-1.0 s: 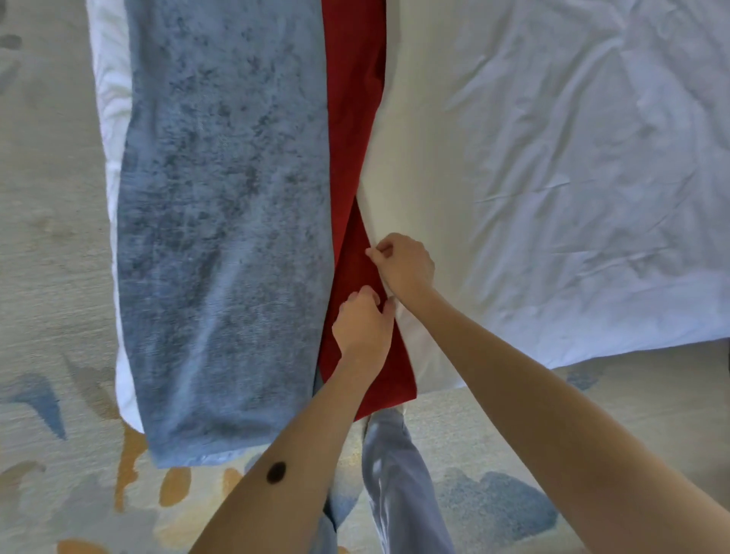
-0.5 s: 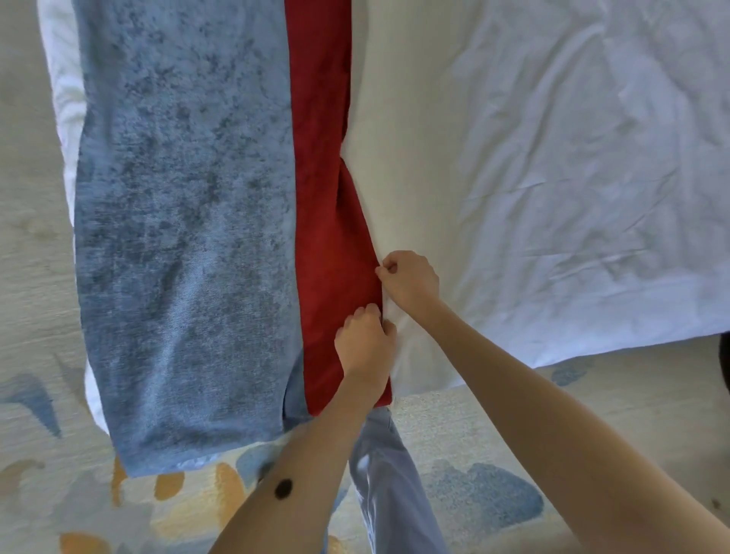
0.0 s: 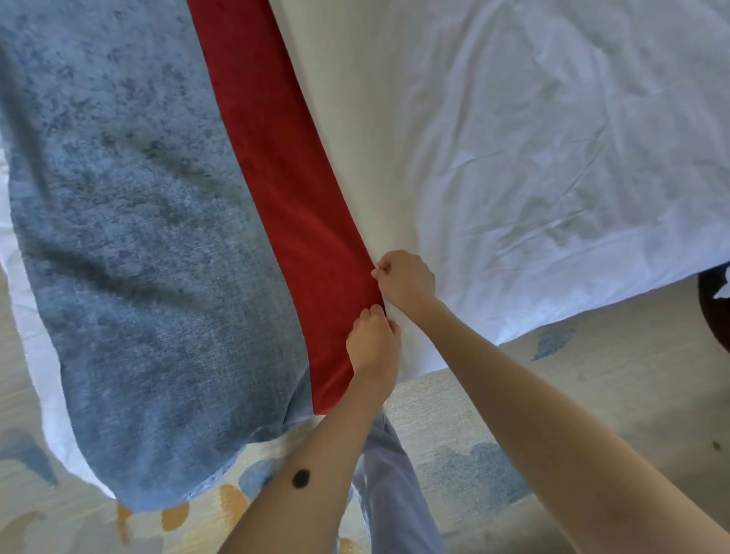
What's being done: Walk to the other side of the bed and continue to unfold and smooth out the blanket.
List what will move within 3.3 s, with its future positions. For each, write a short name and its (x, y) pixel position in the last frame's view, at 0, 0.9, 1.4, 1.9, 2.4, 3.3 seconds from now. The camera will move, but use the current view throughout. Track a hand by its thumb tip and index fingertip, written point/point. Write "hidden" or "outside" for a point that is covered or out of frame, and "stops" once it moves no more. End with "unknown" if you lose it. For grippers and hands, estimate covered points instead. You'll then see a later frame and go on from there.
blue-gray blanket with red stripe: (177, 228) (181, 251) (201, 277) (204, 293) (205, 291) (196, 286)
left hand: (385, 317)/(381, 320) (133, 451)/(127, 450) (129, 481)/(125, 480) (121, 487)/(118, 487) (129, 482)/(122, 483) (101, 466)/(133, 465)
right hand: (378, 266)/(379, 274) (298, 358)/(302, 354) (312, 394)/(324, 403) (360, 384)/(380, 385) (396, 377)/(400, 373) (371, 343)/(388, 330)

